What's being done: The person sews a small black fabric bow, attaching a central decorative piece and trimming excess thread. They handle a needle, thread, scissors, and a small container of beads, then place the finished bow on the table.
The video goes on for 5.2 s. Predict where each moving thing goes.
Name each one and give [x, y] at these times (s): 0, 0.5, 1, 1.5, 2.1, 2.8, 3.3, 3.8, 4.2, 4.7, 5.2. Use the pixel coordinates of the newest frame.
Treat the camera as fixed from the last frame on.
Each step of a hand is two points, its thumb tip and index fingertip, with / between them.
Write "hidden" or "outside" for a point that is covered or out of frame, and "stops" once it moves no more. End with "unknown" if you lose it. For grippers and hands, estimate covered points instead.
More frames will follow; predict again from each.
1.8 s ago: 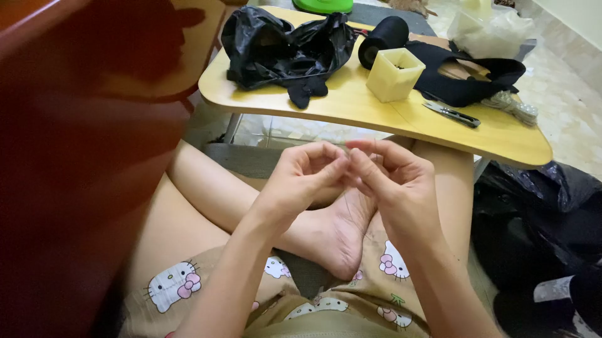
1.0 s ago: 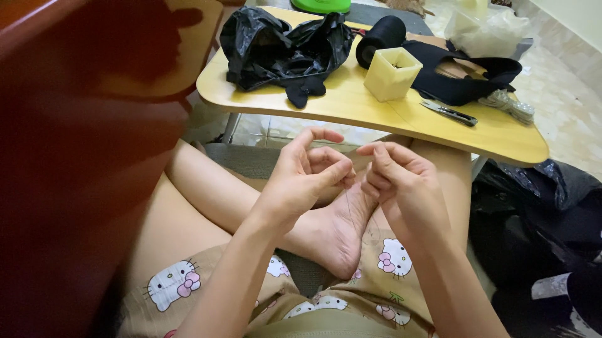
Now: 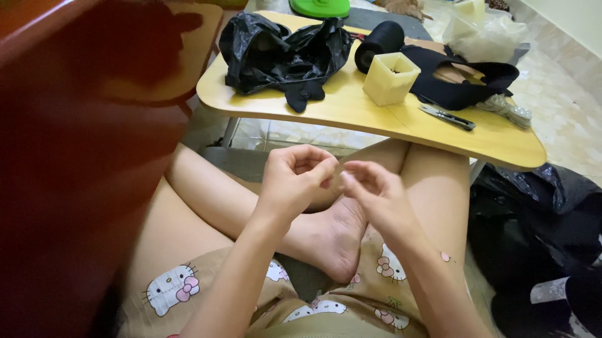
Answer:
metal thread snips: [447, 116] [443, 116] [452, 144] [377, 169] hidden hidden hidden [433, 113] [438, 109] stops
sewing needle with thread: [339, 163] [339, 162] [331, 156] [332, 150] [348, 162] [348, 163] [351, 169] [332, 164] [309, 144] [379, 150] [456, 139]
left hand: [331, 162]/[335, 161] [334, 165]/[337, 164] [327, 161]/[330, 164] [327, 154]/[332, 153] [340, 167]/[347, 166] [346, 172]/[350, 170] [345, 173]/[349, 171] [327, 169]/[328, 172] [304, 134]/[308, 133] [274, 137]/[275, 135] [319, 175]/[321, 175]
right hand: [342, 177]/[345, 164] [419, 120]/[433, 113] [450, 145]/[448, 139] [373, 150]/[357, 161] [352, 159]/[347, 189] [351, 155]/[350, 192] [361, 154]/[351, 184] [434, 123]/[430, 111] [305, 145]/[275, 175] [383, 147]/[364, 161] [456, 140]/[428, 144]

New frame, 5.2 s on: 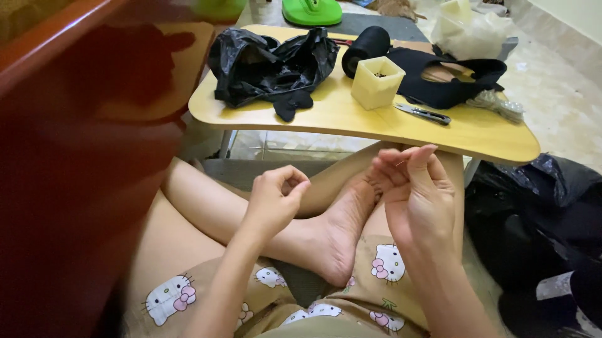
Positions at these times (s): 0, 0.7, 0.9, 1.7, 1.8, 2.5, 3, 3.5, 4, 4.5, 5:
black bow with pearl: [293, 104] [298, 112] [293, 115] [349, 159] [349, 160] [446, 152] [366, 125] [300, 95] [270, 99] [240, 89] [226, 95]
black plastic bag: [272, 67] [272, 67] [272, 67] [272, 67] [272, 67] [272, 67] [272, 67] [272, 67] [247, 40] [277, 39] [277, 39]
sewing needle with thread: [433, 147] [375, 161] [369, 158] hidden hidden hidden hidden hidden hidden [276, 83] [405, 57]
left hand: [308, 187]/[310, 187] [292, 127]/[294, 110] [282, 120]/[291, 125] [305, 145]/[317, 156] [323, 158]/[322, 157] [302, 218]/[302, 213] [309, 163]/[314, 160] [228, 73]/[239, 74] [221, 68]/[232, 61] [256, 107]/[260, 96] [288, 89]/[293, 75]
right hand: [432, 149]/[406, 153] [375, 159]/[362, 161] [371, 158]/[355, 163] [372, 152]/[365, 153] [371, 153]/[366, 154] [469, 159]/[478, 167] [380, 127]/[397, 140] [312, 95]/[317, 105] [283, 98]/[287, 104] [279, 87]/[284, 92] [411, 58]/[410, 54]

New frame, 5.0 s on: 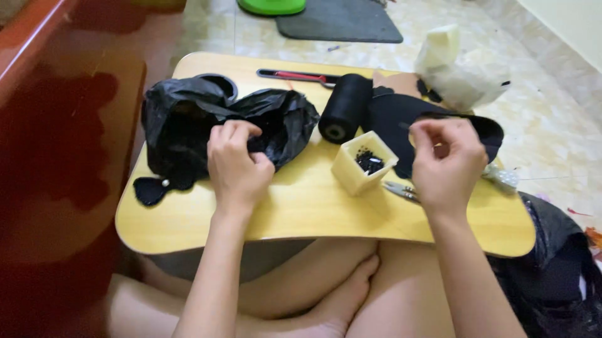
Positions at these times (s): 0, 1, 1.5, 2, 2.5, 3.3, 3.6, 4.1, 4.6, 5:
black bow with rhinestone: hidden hidden [248, 120] [241, 135] [238, 128] [247, 139] [254, 140] [249, 135] [243, 134] [238, 125]
sewing needle with thread: [405, 126] [361, 101] [361, 100] [377, 107] stops
left hand: [254, 157]/[259, 139] [258, 155]/[261, 138] [246, 123]/[247, 112] [214, 130]/[219, 133] [208, 124]/[219, 131] [217, 129]/[227, 136] [226, 132]/[233, 139] [257, 143]/[246, 136] [247, 142]/[245, 133] [237, 133]/[234, 125]
right hand: [414, 130]/[414, 127] [365, 86]/[362, 101] [357, 86]/[357, 78] [249, 129]/[263, 122] [282, 116]/[275, 123] [266, 127]/[262, 130] [272, 124]/[267, 129] [258, 123]/[258, 130] [246, 130]/[246, 134] [244, 130]/[245, 131]

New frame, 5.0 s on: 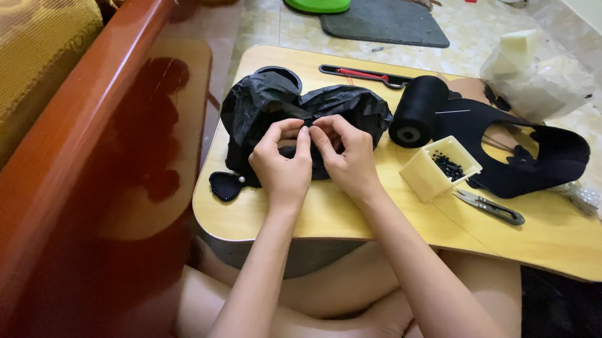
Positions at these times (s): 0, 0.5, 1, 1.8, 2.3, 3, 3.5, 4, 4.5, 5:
metal thread snips: [489, 207] [489, 207] [489, 207] [489, 207] [489, 207] [477, 219] [478, 214] [553, 180] [332, 136] [328, 148]
black bow with rhinestone: [308, 125] [315, 128] [311, 136] [304, 129] [294, 136] [299, 139] stops
left hand: [305, 133]/[304, 125] [310, 132]/[307, 124] [311, 139]/[316, 139] [304, 134]/[306, 125] [300, 140]/[304, 133] [304, 139]/[312, 134] [310, 139]/[311, 137] [309, 138]/[310, 135] [305, 137]/[304, 129] [308, 138]/[308, 133]
right hand: [313, 130]/[312, 132] [325, 125]/[321, 135] [321, 134]/[318, 133] [317, 134]/[315, 131] [573, 161]/[559, 158] [494, 206]/[495, 210] [471, 206]/[475, 206] [550, 184]/[552, 188] [320, 134]/[325, 133] [321, 147]/[320, 140]

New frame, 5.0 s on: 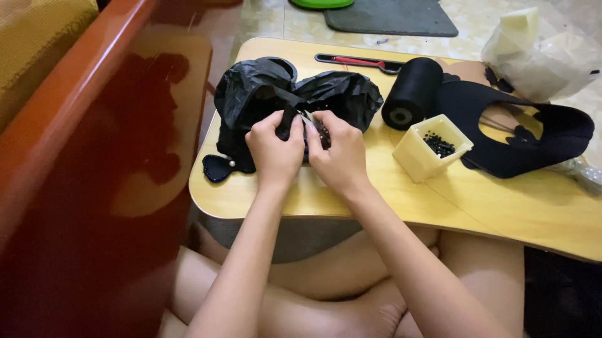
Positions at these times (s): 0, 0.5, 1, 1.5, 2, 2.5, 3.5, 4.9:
metal thread snips: [317, 129] [318, 130] [317, 128] [316, 130] [316, 130] [315, 128] [326, 123] [330, 127]
black bow with rhinestone: [290, 120] [290, 120] [292, 123] [288, 122] [289, 123] [294, 125] [306, 124] [299, 121]
left hand: [297, 120]/[297, 116] [296, 121]/[297, 115] [298, 121]/[300, 113] [295, 121]/[295, 114] [296, 122]/[297, 115] [301, 126]/[304, 120] [310, 128]/[307, 126] [292, 114]/[290, 116]
right hand: [309, 126]/[308, 121] [309, 127]/[309, 122] [312, 126]/[315, 122] [307, 129]/[310, 123] [306, 130]/[310, 126] [310, 128]/[314, 131] [313, 118]/[312, 128] [317, 122]/[321, 132]

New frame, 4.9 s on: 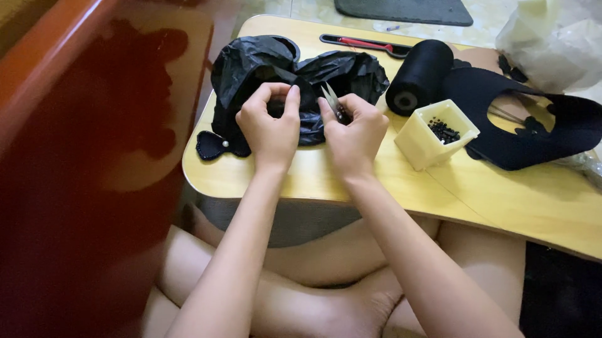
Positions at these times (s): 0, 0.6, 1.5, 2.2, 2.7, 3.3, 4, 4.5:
metal thread snips: [336, 106] [343, 137] [345, 140] [345, 140] [345, 140] [345, 140] [345, 140] [349, 145]
pale yellow bead container: [435, 134] [435, 134] [479, 149] [503, 151] stops
black thread spool: [419, 77] [419, 77] [419, 77] [419, 77] [428, 72] [446, 57] [374, 71] [374, 71]
left hand: [295, 90]/[294, 92] [292, 90]/[289, 92] [287, 91]/[282, 94] [292, 92]/[288, 96] [289, 93]/[288, 96] [285, 90]/[284, 94] [289, 90]/[290, 96] [295, 95]/[293, 99]
right hand: [321, 99]/[325, 110] [320, 141]/[337, 129] [464, 162]/[550, 123] [446, 131]/[474, 117] [443, 75]/[459, 84] [453, 77]/[465, 81] [412, 84]/[411, 95] [349, 147]/[354, 147]

